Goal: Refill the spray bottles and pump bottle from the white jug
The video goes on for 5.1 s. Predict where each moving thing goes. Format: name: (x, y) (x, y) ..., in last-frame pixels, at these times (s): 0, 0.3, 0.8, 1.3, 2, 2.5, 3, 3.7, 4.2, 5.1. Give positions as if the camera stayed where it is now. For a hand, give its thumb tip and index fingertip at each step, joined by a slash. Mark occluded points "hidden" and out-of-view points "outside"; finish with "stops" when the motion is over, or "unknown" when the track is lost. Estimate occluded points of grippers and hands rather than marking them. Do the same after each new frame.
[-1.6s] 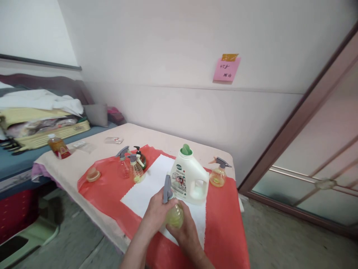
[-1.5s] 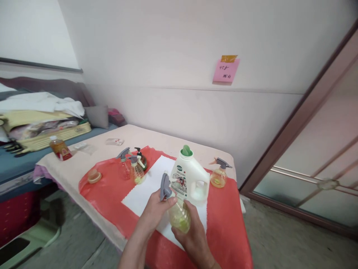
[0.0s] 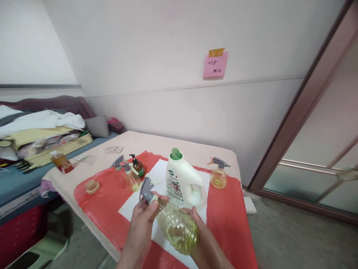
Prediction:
yellow spray bottle with grey trigger head: (176, 226) (169, 215) (170, 216) (170, 215) (177, 223) (230, 190) stops
ribbed yellow spray bottle: (134, 181) (134, 181) (134, 181) (134, 181) (134, 181) (134, 181) (134, 181) (134, 181) (134, 181) (177, 214)
grey and pale green spray head with tube: (128, 168) (128, 168) (128, 168) (128, 168) (128, 168) (128, 168) (128, 168) (128, 168) (128, 168) (149, 183)
left hand: (156, 198)/(157, 194) (150, 196)/(151, 192) (148, 196)/(151, 192) (148, 194)/(151, 193) (173, 212)/(162, 204) (163, 210)/(161, 205) (162, 204)/(160, 204) (148, 194)/(150, 199) (132, 177)/(125, 180) (157, 187)/(162, 184)
right hand: (192, 208)/(178, 208) (185, 216)/(179, 207) (185, 215)/(176, 212) (176, 236)/(181, 205) (176, 234)/(182, 207) (225, 196)/(234, 181) (232, 189)/(234, 184) (225, 195)/(232, 188) (196, 208)/(195, 197) (191, 201)/(175, 204)

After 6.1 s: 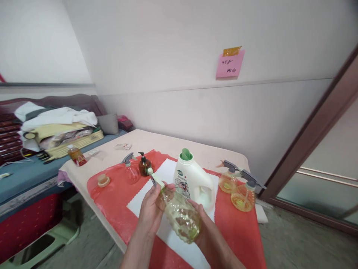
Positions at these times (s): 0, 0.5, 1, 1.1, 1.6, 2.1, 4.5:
ribbed yellow spray bottle: (181, 214) (179, 213) (182, 212) (183, 212) (174, 209) (159, 203) (149, 204)
grey and pale green spray head with tube: (153, 179) (152, 178) (124, 177) (112, 181) (101, 185) (95, 185) (94, 185)
left hand: (160, 184)/(164, 184) (158, 183)/(164, 183) (131, 179)/(136, 179) (123, 180)/(126, 181) (112, 182)/(114, 183) (105, 182)/(108, 183) (104, 182)/(108, 182)
right hand: (197, 204)/(187, 200) (185, 223)/(184, 201) (186, 225)/(189, 203) (187, 221)/(190, 204) (175, 221)/(181, 205) (157, 214)/(167, 197) unknown

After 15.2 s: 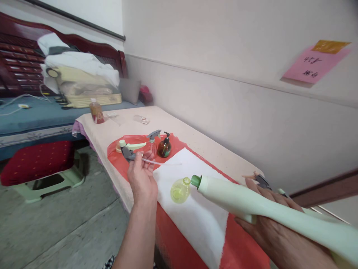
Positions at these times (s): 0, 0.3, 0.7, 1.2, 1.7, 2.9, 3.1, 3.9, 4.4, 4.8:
ribbed yellow spray bottle: (180, 191) (180, 191) (180, 191) (180, 191) (180, 191) (200, 200) (205, 200) (205, 208) (201, 204) (201, 203)
grey and pale green spray head with tube: (127, 152) (126, 151) (131, 149) (151, 145) (186, 160) (196, 171) (199, 168) (201, 165) (196, 163) (195, 163)
white jug with green spout: hidden (254, 212) (226, 175) (219, 173) stops
left hand: (139, 152)/(142, 153) (138, 152)/(141, 154) (143, 151)/(145, 152) (160, 150)/(159, 150) (194, 165)/(190, 162) (209, 183)/(202, 175) (211, 177)/(205, 173) (207, 172)/(210, 176) (202, 170)/(202, 174) (201, 170)/(200, 174)

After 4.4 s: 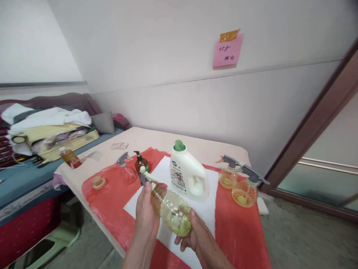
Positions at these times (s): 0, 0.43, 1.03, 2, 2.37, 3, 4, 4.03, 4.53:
ribbed yellow spray bottle: (173, 211) (174, 211) (174, 209) (199, 212) (208, 201) (219, 188) (221, 188) (221, 188) (224, 187)
grey and pale green spray head with tube: (145, 176) (145, 176) (146, 176) (186, 194) (204, 182) (226, 168) (227, 168) stops
left hand: (149, 181)/(156, 183) (149, 181)/(155, 184) (151, 182)/(157, 184) (204, 203)/(191, 189) (210, 208)/(202, 200) (199, 201)/(196, 199) (182, 192)/(178, 193) stops
right hand: (191, 207)/(179, 206) (188, 212)/(183, 203) (186, 212)/(181, 210) (200, 214)/(201, 194) unknown

